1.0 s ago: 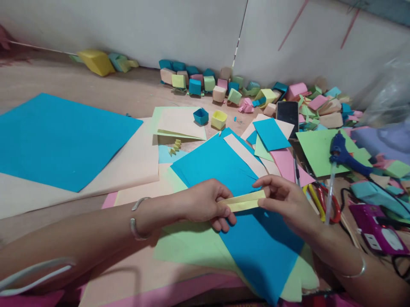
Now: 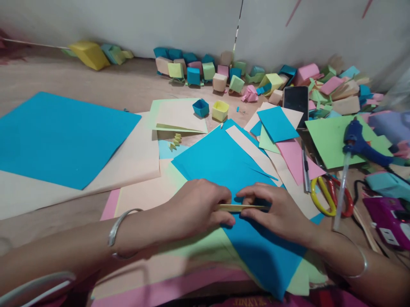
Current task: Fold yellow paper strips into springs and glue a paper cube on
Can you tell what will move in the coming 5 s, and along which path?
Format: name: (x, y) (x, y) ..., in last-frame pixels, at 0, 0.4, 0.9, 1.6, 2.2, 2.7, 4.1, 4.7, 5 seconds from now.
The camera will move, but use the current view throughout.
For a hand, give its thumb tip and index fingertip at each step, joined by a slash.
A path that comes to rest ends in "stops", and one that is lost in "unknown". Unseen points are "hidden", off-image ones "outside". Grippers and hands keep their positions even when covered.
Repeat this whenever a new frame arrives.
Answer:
yellow paper strip: (234, 207) (234, 207) (234, 207) (235, 200) (234, 195) stops
left hand: (234, 216)/(222, 216) (232, 210)/(226, 215) (234, 211)/(228, 218) (229, 205)/(222, 213) (216, 191)/(217, 195) (218, 192)/(214, 197) (220, 218)/(221, 198) (216, 211)/(227, 194) (215, 209)/(228, 196)
right hand: (242, 210)/(237, 199) (243, 209)/(237, 199) (243, 211)/(233, 201) (247, 203)/(242, 197) (255, 192)/(253, 195) (253, 198)/(252, 203) (265, 214)/(255, 199) (250, 215)/(235, 197) (280, 217)/(273, 213)

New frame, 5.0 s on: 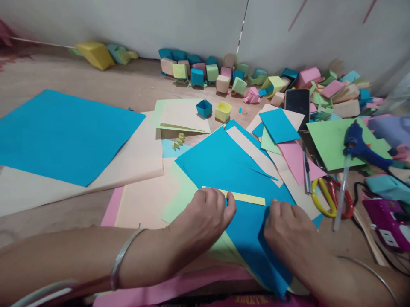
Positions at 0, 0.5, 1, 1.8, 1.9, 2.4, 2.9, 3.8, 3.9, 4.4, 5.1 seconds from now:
yellow paper strip: (234, 196) (234, 196) (236, 197) (239, 188) (242, 186) (227, 195) (237, 217) (239, 195) (239, 195) (242, 197) (245, 187)
left hand: (217, 208)/(230, 195) (214, 205)/(232, 195) (217, 207)/(235, 195) (185, 218)/(188, 220) (208, 220)/(203, 226) (236, 190)/(233, 184) (250, 209)/(243, 212) (235, 188)/(237, 198) (235, 190)/(237, 199) (232, 192)/(236, 201) (233, 186)/(234, 189)

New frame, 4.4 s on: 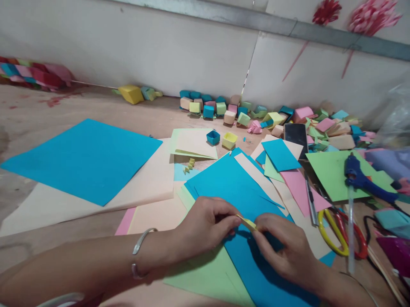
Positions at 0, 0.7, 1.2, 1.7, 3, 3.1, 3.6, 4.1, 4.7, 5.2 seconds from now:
yellow paper strip: (250, 224) (252, 214) (253, 220) (251, 215) (249, 214) (250, 214) (248, 225) (249, 216) (251, 225) (247, 224)
left hand: (240, 218)/(244, 228) (241, 213)/(243, 216) (241, 219)/(242, 219) (243, 218)/(238, 216) (241, 213)/(239, 220) (241, 213)/(240, 219) (250, 233)/(247, 224) (242, 216)/(236, 218) (245, 229)/(243, 230) (248, 237)/(245, 230)
right hand: (260, 231)/(258, 237) (263, 222)/(266, 215) (262, 224)/(263, 230) (264, 222)/(266, 231) (259, 216)/(262, 226) (260, 215)/(263, 225) (252, 230)/(250, 229) (261, 219)/(258, 225) (258, 228)/(254, 231) (258, 225)/(256, 230)

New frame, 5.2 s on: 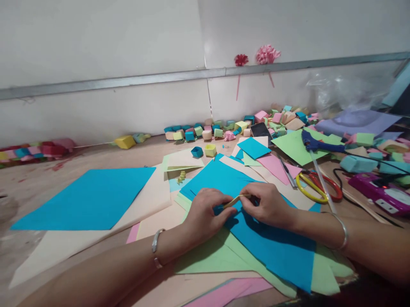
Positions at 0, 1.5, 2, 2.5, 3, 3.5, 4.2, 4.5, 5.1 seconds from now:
yellow paper strip: (234, 200) (236, 206) (235, 205) (238, 207) (238, 216) (236, 218) (235, 218) (237, 221) (241, 225)
left hand: (237, 209)/(234, 206) (237, 206)/(237, 220) (235, 204)/(239, 209) (235, 211)/(239, 219) (237, 214)/(242, 224) (237, 215)/(241, 224) (238, 217)/(241, 223) (234, 228)/(233, 231) (241, 230)/(235, 236)
right hand: (243, 198)/(244, 204) (243, 207)/(238, 210) (243, 207)/(233, 206) (243, 204)/(243, 207) (243, 214)/(243, 217) (245, 222)/(238, 216) (243, 218)/(242, 219) (239, 226)/(251, 232) (243, 225)/(258, 232)

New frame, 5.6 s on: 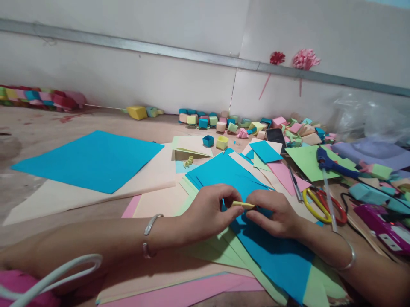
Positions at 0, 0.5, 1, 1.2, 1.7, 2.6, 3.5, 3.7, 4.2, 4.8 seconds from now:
left hand: (241, 210)/(240, 209) (241, 205)/(240, 208) (239, 202)/(238, 209) (237, 200)/(239, 207) (240, 206)/(241, 209) (246, 208)/(241, 205) (249, 208)/(240, 205) (249, 209)/(240, 203) (249, 208)/(240, 201) (250, 215)/(235, 208)
right hand: (250, 213)/(248, 214) (249, 207)/(249, 213) (251, 212)/(248, 208) (254, 208)/(249, 205) (252, 206)/(248, 201) (250, 208)/(248, 211) (245, 211)/(248, 217) (244, 212)/(244, 216) (246, 210)/(247, 211) (245, 215)/(244, 200)

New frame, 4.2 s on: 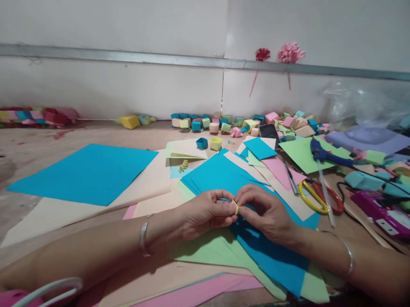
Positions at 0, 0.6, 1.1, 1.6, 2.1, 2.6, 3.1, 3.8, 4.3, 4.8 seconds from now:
yellow paper strip: (236, 207) (237, 209) (235, 198) (241, 198) (248, 200) (246, 200) (242, 210) (244, 209) (243, 206) (238, 204)
left hand: (242, 208)/(235, 202) (242, 215)/(230, 208) (239, 203)/(229, 197) (228, 208)/(228, 198) (228, 206)/(233, 196) (235, 205)/(234, 200) (238, 212)/(243, 209) (231, 206)/(240, 211) (232, 207)/(239, 207) (231, 211)/(241, 211)
right hand: (240, 210)/(240, 211) (239, 215)/(237, 201) (240, 206)/(238, 189) (244, 201)/(241, 198) (255, 202)/(246, 199) (253, 202)/(241, 194) (245, 215)/(236, 189) (243, 207)/(247, 215) (245, 209)/(245, 207) (238, 208)/(238, 206)

